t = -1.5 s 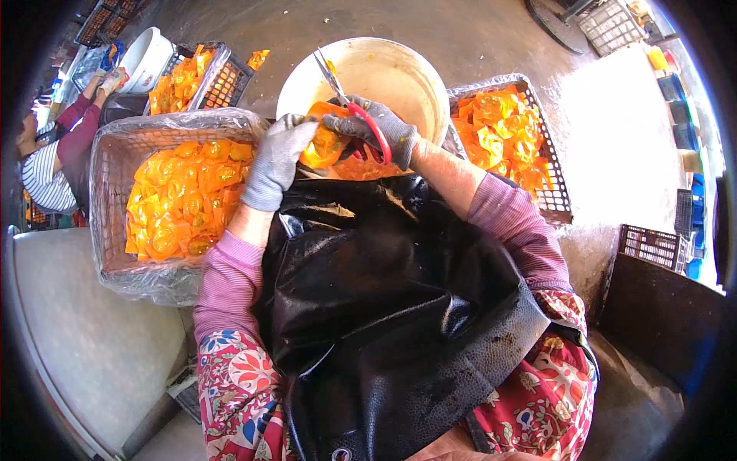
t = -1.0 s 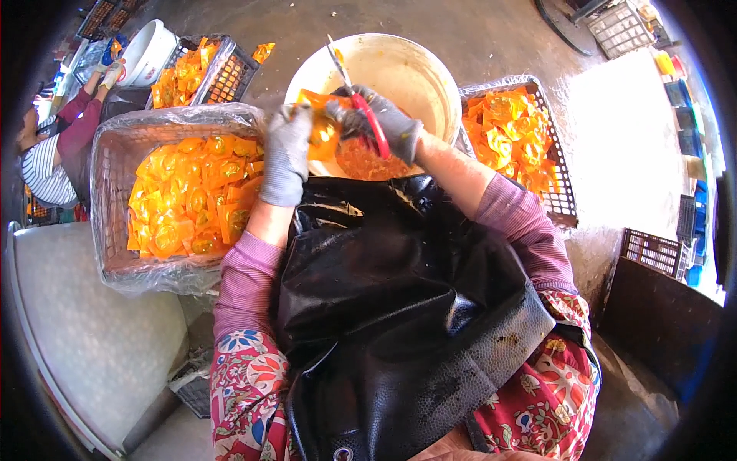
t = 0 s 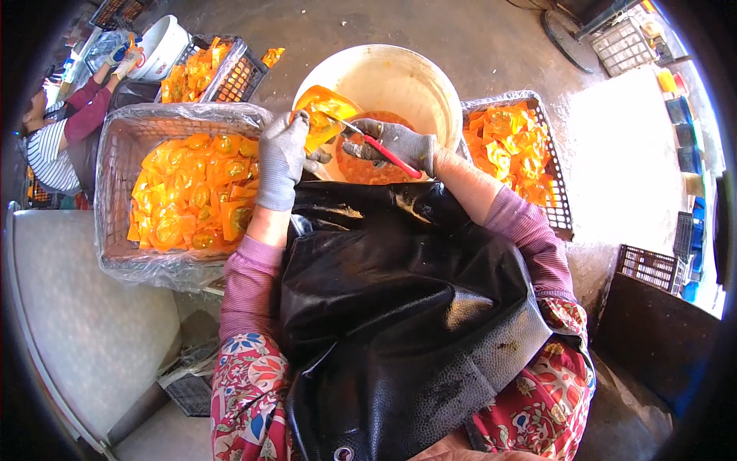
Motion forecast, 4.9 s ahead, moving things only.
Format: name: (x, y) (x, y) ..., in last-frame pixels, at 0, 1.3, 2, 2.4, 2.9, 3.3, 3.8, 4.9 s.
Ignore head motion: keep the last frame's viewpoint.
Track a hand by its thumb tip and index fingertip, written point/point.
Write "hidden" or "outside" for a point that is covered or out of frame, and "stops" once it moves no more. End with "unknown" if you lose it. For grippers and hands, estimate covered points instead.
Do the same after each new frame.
red-handled scissors: (366, 138) (364, 133) (364, 135) (387, 151) (374, 155) (375, 158) (377, 155) (373, 137)
orange plastic food packet: (324, 115) (329, 112) (327, 112) (392, 75) hidden hidden hidden hidden
left hand: (299, 114)/(311, 118) (320, 108)/(325, 108) (312, 103)/(306, 105) (389, 89)/(394, 78) (223, 178)/(209, 186) (228, 204)/(219, 211) (231, 214)/(223, 224) (186, 161)/(197, 162)
right hand: (347, 151)/(349, 135) (350, 146)/(350, 144) (353, 148)/(346, 145) (373, 159)/(378, 145) (368, 169)/(371, 153) (370, 173)/(374, 155) (370, 170)/(374, 153) (363, 145)/(364, 132)

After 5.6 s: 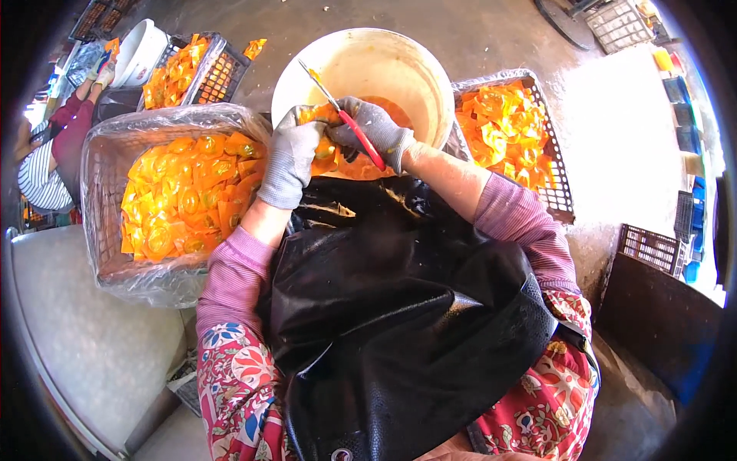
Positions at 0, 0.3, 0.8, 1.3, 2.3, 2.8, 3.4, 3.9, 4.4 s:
red-handled scissors: (342, 113) (368, 103) (352, 131) (358, 123) (355, 125) (351, 126) (346, 123) (341, 123) (348, 124)
orange plastic food packet: (322, 134) (279, 115) (290, 115) (308, 98) (318, 101) (319, 99) (314, 91) stops
left hand: (316, 117)/(323, 110) (259, 93)/(266, 85) (257, 89)/(272, 84) (283, 105)/(297, 113) (289, 100)/(297, 104) (296, 95)/(307, 100) (294, 95)/(306, 91) (295, 88)/(299, 89) (301, 100)/(306, 95)
right hand: (325, 129)/(327, 120) (346, 118)/(345, 108) (343, 142)/(333, 139) (339, 138)/(339, 127) (340, 139)/(339, 135) (335, 138)/(337, 138) (330, 137)/(336, 144) (332, 128)/(323, 146) (332, 143)/(334, 136)

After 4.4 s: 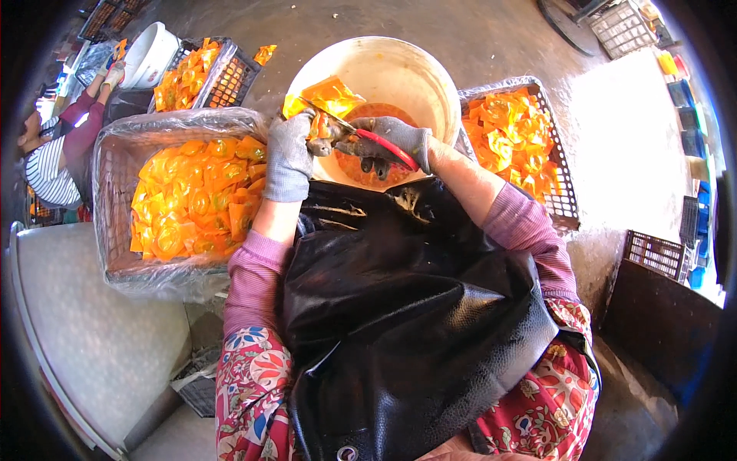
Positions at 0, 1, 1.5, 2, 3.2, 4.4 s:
red-handled scissors: (357, 131) (372, 127) (344, 119) (365, 149) (358, 113) (352, 132)
orange plastic food packet: (324, 101) (320, 98) (475, 59) hidden hidden hidden
orange plastic food packet: hidden hidden hidden hidden (345, 142) (306, 99)
left hand: (310, 108)/(315, 102) (311, 105)/(320, 106) (453, 115)/(452, 79) (240, 143)/(234, 138) (341, 125)/(346, 120) (284, 106)/(292, 109)
right hand: (341, 150)/(343, 143) (364, 142)/(362, 124) (371, 146)/(371, 129) (365, 161)/(369, 152) (347, 134)/(342, 115) (331, 146)/(333, 131)

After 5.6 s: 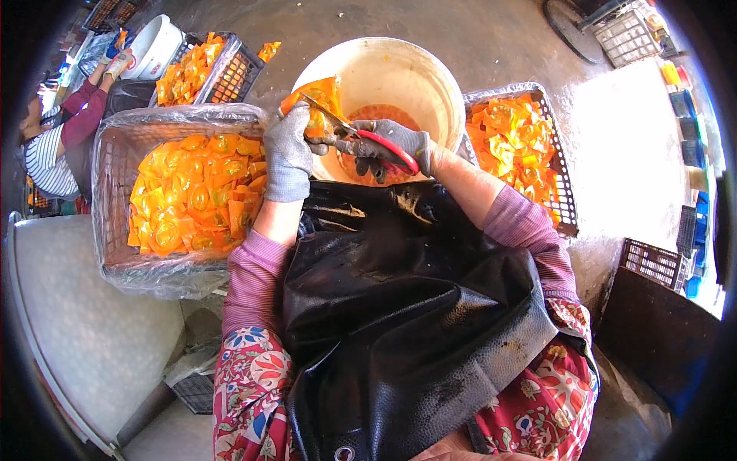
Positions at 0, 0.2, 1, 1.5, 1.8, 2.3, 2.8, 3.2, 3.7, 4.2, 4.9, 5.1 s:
red-handled scissors: (357, 133) (354, 134) (359, 136) (365, 136) (362, 140) (378, 138) (376, 141) (373, 148) (376, 141) (371, 138) (368, 115) (364, 114)
orange plastic food packet: (317, 105) (317, 103) (311, 100) (294, 100) (301, 100) (299, 87) hidden hidden hidden hidden hidden hidden
orange plastic food packet: hidden hidden hidden hidden hidden hidden hidden hidden hidden (204, 188) (346, 144) (341, 144)
left hand: (303, 104)/(310, 101) (307, 101)/(314, 103) (304, 109)/(308, 97) (292, 109)/(292, 94) (296, 109)/(298, 94) (301, 93)/(311, 84) (243, 153)/(232, 147) (234, 197)/(230, 200) (206, 187)/(216, 194) (188, 186)/(193, 191) (332, 123)/(342, 120) (323, 117)/(335, 115)
right hand: (344, 148)/(344, 147) (345, 143)/(345, 159) (351, 147)/(349, 154) (361, 156)/(355, 147) (354, 155)/(351, 141) (367, 151)/(373, 143) (365, 155)/(371, 143) (365, 164)/(371, 150) (368, 157)/(373, 144) (360, 153)/(368, 137) (346, 133)/(349, 118) (337, 129)/(343, 122)

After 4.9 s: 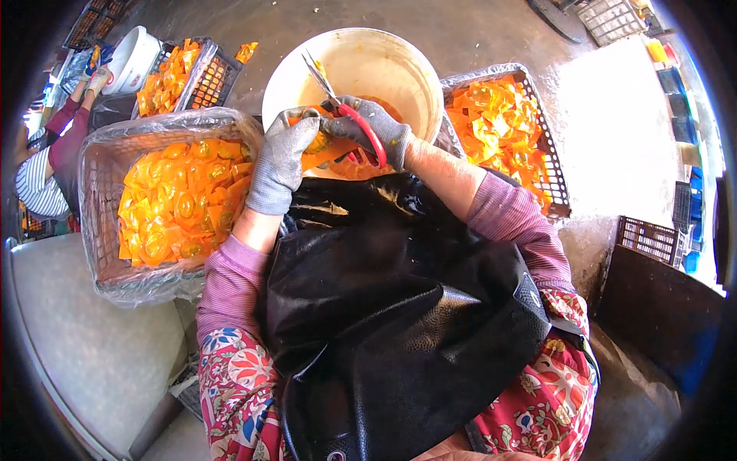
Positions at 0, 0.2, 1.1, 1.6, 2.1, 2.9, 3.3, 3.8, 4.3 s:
red-handled scissors: (342, 107) (338, 106) (341, 99) (331, 104) (331, 137) (336, 128) stops
orange plastic food packet: (322, 138) (317, 139) (312, 123) (310, 130) (280, 113) (295, 107) (308, 114) stops
left hand: (307, 118)/(317, 114) (297, 114)/(310, 111) (292, 103)/(299, 103) (297, 107)/(301, 102) (242, 97)/(256, 96) (262, 104)/(274, 101) (274, 110)/(285, 109) (276, 99)/(290, 100) (295, 102)/(304, 108)
right hand: (320, 128)/(324, 112) (311, 124)/(318, 116) (317, 110)/(326, 105) (307, 116)/(316, 108) (314, 154)/(311, 134) (316, 142)/(319, 133) (320, 151)/(336, 151) (323, 142)/(330, 139) (338, 158)/(319, 144)

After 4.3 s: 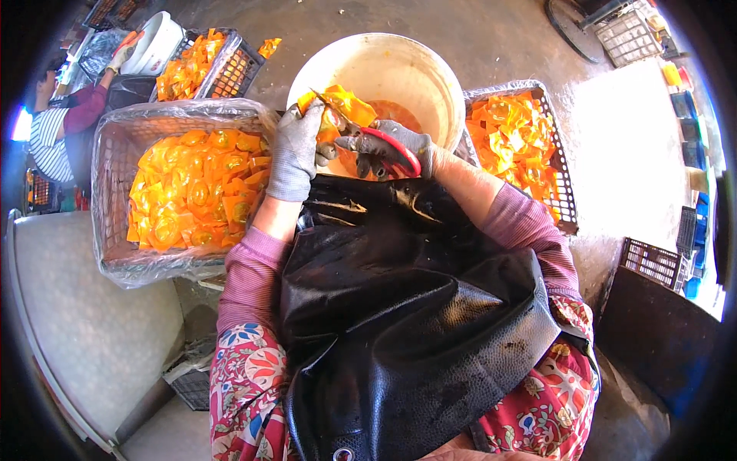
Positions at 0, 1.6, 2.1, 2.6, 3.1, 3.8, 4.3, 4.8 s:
red-handled scissors: (359, 130) (374, 147) (367, 107) (359, 114) (361, 136) (361, 129) stops
orange plastic food packet: hidden (234, 158) (334, 129) (341, 142) (295, 109) (317, 107) (328, 109) (326, 112)
left hand: (320, 101)/(328, 107) (223, 158)/(226, 165) (315, 115)/(317, 118) (336, 120)/(343, 123) (268, 90)/(279, 92) (296, 111)/(303, 115) (303, 112)/(308, 111) (289, 102)/(292, 94)
right hand: (359, 160)/(341, 144) (365, 163)/(371, 143) (341, 132)/(344, 112) (336, 128)/(340, 119) (346, 145)/(343, 136) (339, 141)/(342, 128) (348, 142)/(344, 132) (352, 147)/(348, 139)

